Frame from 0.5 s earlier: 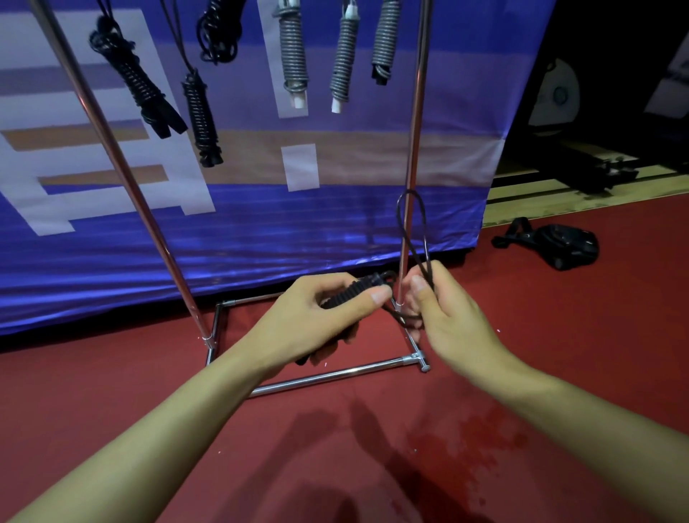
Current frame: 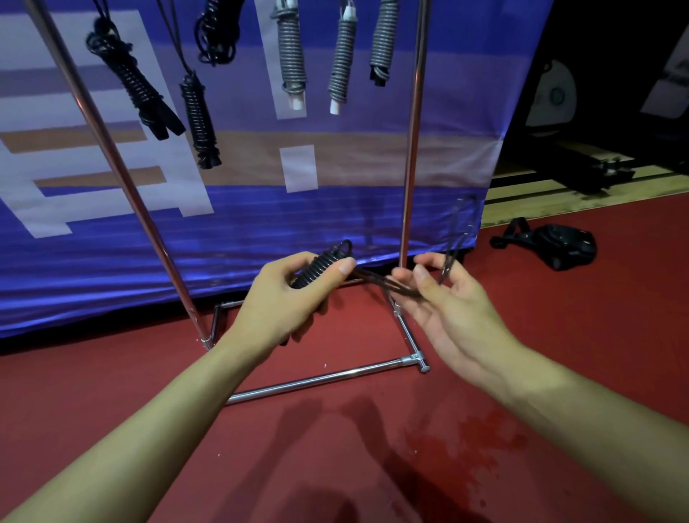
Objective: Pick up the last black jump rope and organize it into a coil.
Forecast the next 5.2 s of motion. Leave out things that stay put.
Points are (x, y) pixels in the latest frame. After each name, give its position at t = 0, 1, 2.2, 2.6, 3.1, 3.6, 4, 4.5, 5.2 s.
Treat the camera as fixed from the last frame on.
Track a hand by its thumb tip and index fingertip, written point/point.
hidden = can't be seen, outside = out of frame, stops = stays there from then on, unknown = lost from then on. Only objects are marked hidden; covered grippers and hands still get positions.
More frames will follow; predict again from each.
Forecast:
black jump rope: (318, 271) (348, 330) (341, 327) (341, 322) (338, 313) (338, 316) (345, 332) (353, 337) (358, 320)
left hand: (350, 259)/(330, 290) (384, 334)/(374, 329) (376, 293)/(366, 316) (375, 291)/(366, 318) (370, 304)/(353, 325) (373, 315)/(353, 330) (379, 339)/(367, 351) (385, 354)/(363, 356) (390, 335)/(354, 330)
right hand: (415, 271)/(414, 262) (374, 257)/(379, 260) (446, 228)/(417, 252) (391, 293)/(369, 301) (393, 298)/(368, 291) (381, 309)/(377, 307) (392, 339)/(390, 333) (384, 331)/(393, 330) (385, 341)/(371, 333)

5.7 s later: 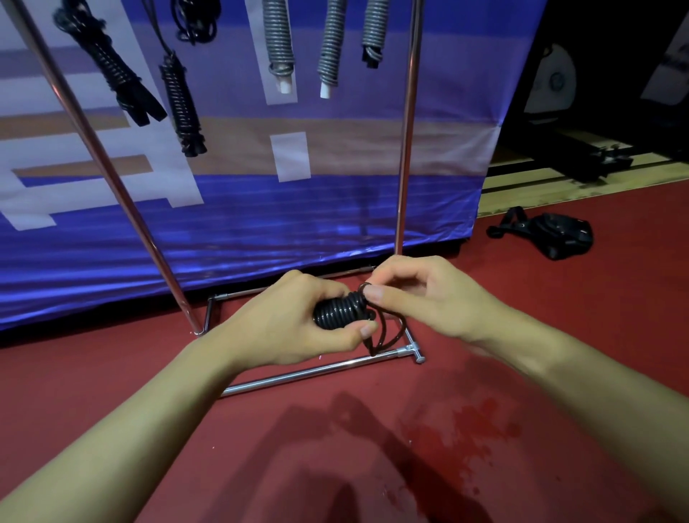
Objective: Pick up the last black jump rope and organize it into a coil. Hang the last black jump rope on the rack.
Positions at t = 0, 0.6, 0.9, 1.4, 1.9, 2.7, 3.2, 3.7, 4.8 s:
black jump rope: (338, 312) (346, 293) (332, 270) (316, 259) (318, 271) (324, 251) (319, 154) (333, 54) (383, 8)
left hand: (373, 327)/(325, 328) (388, 292)/(359, 315) (375, 263)/(340, 295) (350, 240)/(322, 276) (351, 254)/(332, 285) (345, 219)/(348, 246) (341, 110)/(337, 130) (351, 8)/(335, 26) (341, 14)/(331, 14)
right hand: (365, 292)/(367, 297) (433, 182)/(433, 187) (442, 160)/(438, 170) (458, 156)/(450, 171) (427, 166)/(392, 194) (384, 181)/(370, 188) (336, 32)/(334, 44) outside outside

